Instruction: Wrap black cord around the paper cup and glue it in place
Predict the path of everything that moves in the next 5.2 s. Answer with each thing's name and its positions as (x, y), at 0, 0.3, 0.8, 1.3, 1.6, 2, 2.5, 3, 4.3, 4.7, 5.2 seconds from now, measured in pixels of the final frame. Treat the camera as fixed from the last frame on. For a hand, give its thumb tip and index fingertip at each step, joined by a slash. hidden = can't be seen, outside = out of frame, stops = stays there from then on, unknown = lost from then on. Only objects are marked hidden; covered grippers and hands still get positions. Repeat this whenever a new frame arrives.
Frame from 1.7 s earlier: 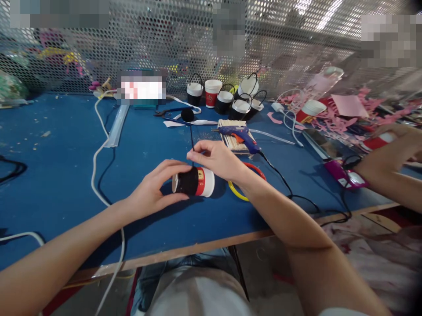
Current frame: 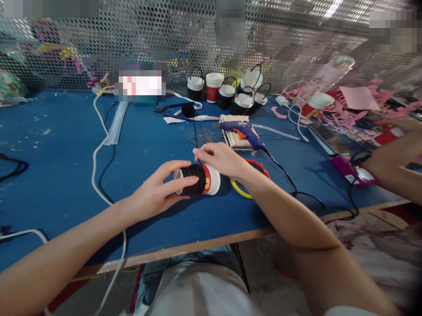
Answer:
red and white paper cup wrapped in black cord: (198, 180) (195, 175) (194, 178) (197, 185) (198, 184) (198, 192) (193, 177) (192, 174) (187, 167) (186, 166) (184, 164)
blue hot glue gun: (245, 130) (245, 130) (245, 130) (245, 130) (245, 130) (245, 130) (242, 129) (245, 127) (231, 155) (232, 158) (231, 164)
black cord: (196, 146) (196, 145) (193, 147) (192, 141) (193, 142) (178, 146) (187, 134) stops
left hand: (185, 192)/(196, 181) (184, 186)/(193, 171) (187, 191)/(192, 165) (189, 198)/(196, 173) (188, 198)/(197, 173) (188, 205)/(200, 175) (187, 191)/(189, 165) (185, 187)/(190, 163) (180, 178)/(186, 161) (180, 178)/(185, 160) (180, 177)/(183, 155)
right hand: (192, 152)/(197, 163) (192, 152)/(194, 166) (189, 156)/(193, 162) (185, 136)/(190, 142) (187, 137)/(192, 143) (173, 147)/(178, 152) (247, 132)/(250, 135) (249, 137)/(251, 127) (222, 166)/(226, 168) (225, 170)/(225, 170) (225, 172)/(223, 174)

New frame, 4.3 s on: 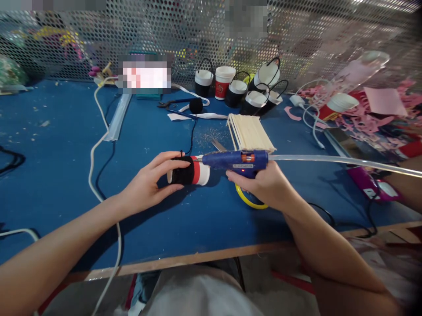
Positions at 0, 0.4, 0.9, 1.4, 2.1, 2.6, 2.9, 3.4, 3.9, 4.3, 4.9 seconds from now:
red and white paper cup wrapped in black cord: (189, 171) (188, 170) (187, 168) (186, 167) (192, 174) (190, 172) (188, 170) (193, 175) (188, 168) (189, 169) (199, 192)
blue hot glue gun: (240, 162) (241, 166) (240, 172) (239, 174) (239, 164) (242, 168) (241, 171) (238, 162) (249, 134) (244, 121) (250, 128)
black cord: (193, 134) (193, 134) (193, 134) (193, 134) (193, 134) (193, 134) (193, 134) (193, 134) (193, 134) (193, 134) (187, 148)
left hand: (181, 183)/(189, 165) (181, 183)/(188, 164) (182, 182)/(186, 158) (182, 181)/(184, 157) (183, 188)/(191, 170) (182, 186)/(189, 165) (183, 186)/(187, 162) (185, 189)/(192, 171) (182, 181)/(183, 157) (183, 184)/(184, 159) (190, 207)/(198, 178)
right hand: (228, 173)/(233, 175) (231, 178)/(232, 176) (232, 181)/(229, 181) (233, 181)/(228, 183) (233, 175)/(230, 173) (239, 180)/(231, 178) (241, 183)/(230, 181) (231, 172)/(229, 171) (243, 150)/(246, 151) (244, 126)/(253, 133) (201, 153)/(199, 171)

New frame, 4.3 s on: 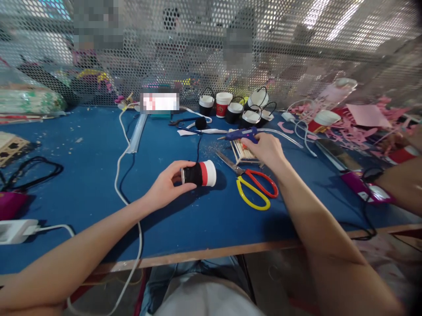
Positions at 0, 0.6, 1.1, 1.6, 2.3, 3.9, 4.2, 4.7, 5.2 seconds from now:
red and white paper cup wrapped in black cord: (199, 174) (209, 191) (209, 191) (211, 195) (211, 192) (211, 197) (200, 179) (198, 175) (195, 172)
blue hot glue gun: (243, 135) (248, 140) (248, 140) (248, 140) (248, 140) (248, 140) (244, 138) (247, 131) (240, 147)
black cord: (198, 145) (200, 155) (217, 155) (216, 156) (208, 157) (202, 149) stops
left hand: (195, 186)/(194, 166) (201, 204)/(207, 180) (202, 204)/(205, 173) (201, 207)/(206, 181) (198, 204)/(210, 191) (203, 210)/(210, 185) (193, 190)/(198, 169) (194, 189)/(196, 167) (191, 184)/(192, 165)
right hand: (243, 139)/(251, 145) (210, 160)/(207, 176) (213, 161)/(212, 166) (214, 162)/(217, 168) (210, 169)/(213, 175) (217, 156)/(222, 164) (253, 150)/(253, 148) (251, 144)/(252, 140) (237, 161)/(236, 158)

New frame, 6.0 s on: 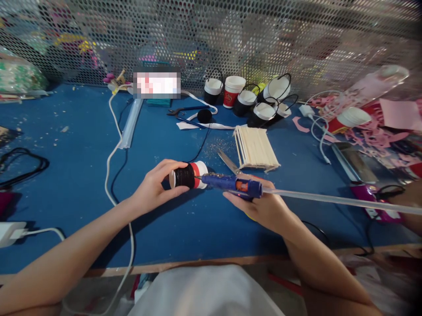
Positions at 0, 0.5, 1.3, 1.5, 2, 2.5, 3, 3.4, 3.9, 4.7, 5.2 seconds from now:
red and white paper cup wrapped in black cord: (189, 176) (189, 175) (194, 181) (196, 183) (191, 178) (191, 177) (193, 179) (197, 184) (192, 177) (194, 178) (198, 185)
blue hot glue gun: (236, 184) (236, 188) (238, 184) (238, 183) (238, 188) (238, 190) (242, 186) (240, 183) (241, 189) (269, 145) (254, 144)
left hand: (185, 189)/(187, 167) (186, 190)/(189, 169) (188, 194)/(194, 176) (188, 197)/(196, 182) (188, 190)/(188, 169) (187, 185)/(186, 167) (188, 194)/(192, 172) (190, 199)/(196, 182) (188, 190)/(188, 167) (189, 191)/(191, 170) (191, 196)/(196, 178)
right hand: (227, 193)/(230, 191) (228, 197)/(234, 195) (229, 193)/(232, 189) (228, 192)/(231, 186) (229, 197)/(234, 194) (229, 200)/(237, 199) (231, 195)/(234, 190) (229, 192)/(233, 186) (230, 198)/(234, 194) (259, 157)/(263, 161) (259, 147)/(262, 151)

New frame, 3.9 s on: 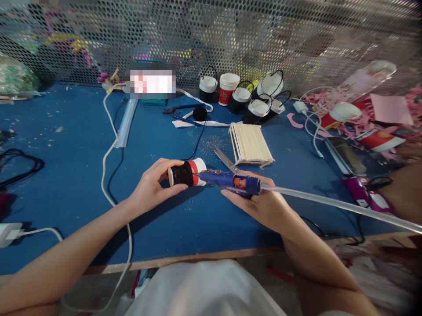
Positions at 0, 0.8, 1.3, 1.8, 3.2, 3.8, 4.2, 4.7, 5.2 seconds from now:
red and white paper cup wrapped in black cord: (187, 174) (190, 174) (193, 181) (201, 193) (204, 205) (204, 200) (202, 196) stops
blue hot glue gun: (235, 183) (260, 140) (247, 139) (256, 146) stops
black cord: (198, 140) (198, 140) (198, 140) (199, 155) (212, 155) (207, 157) (206, 157) stops
left hand: (184, 187)/(184, 164) (185, 187)/(187, 167) (187, 192)/(191, 174) (189, 205)/(200, 193) (196, 218)/(201, 191) (193, 213)/(202, 192) (191, 206)/(199, 188) (191, 208)/(198, 184) (192, 206)/(198, 184)
right hand: (224, 193)/(229, 189) (252, 153)/(256, 156) (253, 143)/(257, 147) (196, 171)/(198, 177) (210, 159)/(215, 170) (202, 167)/(210, 177) (201, 169)/(211, 179) (201, 170)/(208, 178) (200, 173)/(206, 179)

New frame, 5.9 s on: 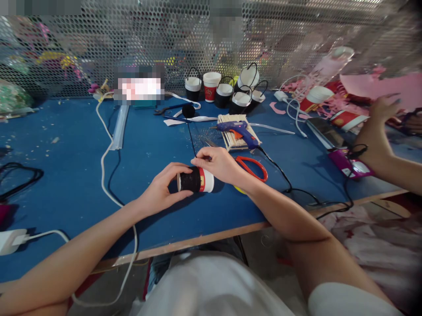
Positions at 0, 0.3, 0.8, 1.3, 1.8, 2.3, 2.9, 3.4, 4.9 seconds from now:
red and white paper cup wrapped in black cord: (196, 180) (197, 185) (196, 182) (194, 178) (189, 170) (188, 168) (186, 166) stops
blue hot glue gun: (240, 129) (240, 129) (235, 127) (238, 124) (238, 128) (231, 155) (228, 162) (227, 165) (228, 166)
black cord: (193, 147) (186, 148) (187, 138) stops
left hand: (191, 193)/(192, 173) (191, 197)/(199, 171) (190, 193)/(194, 170) (189, 190)/(191, 166) (183, 182)/(187, 163) (184, 180)/(186, 160) (184, 178)/(184, 157) (184, 177)/(183, 156) (183, 174)/(181, 155)
right hand: (192, 160)/(197, 165) (186, 161)/(190, 167) (238, 132)/(241, 134) (244, 137)/(247, 129) (233, 142)/(234, 143) (224, 166)/(226, 166) (225, 170)/(223, 170) (225, 172)/(222, 172) (225, 173)/(221, 175)

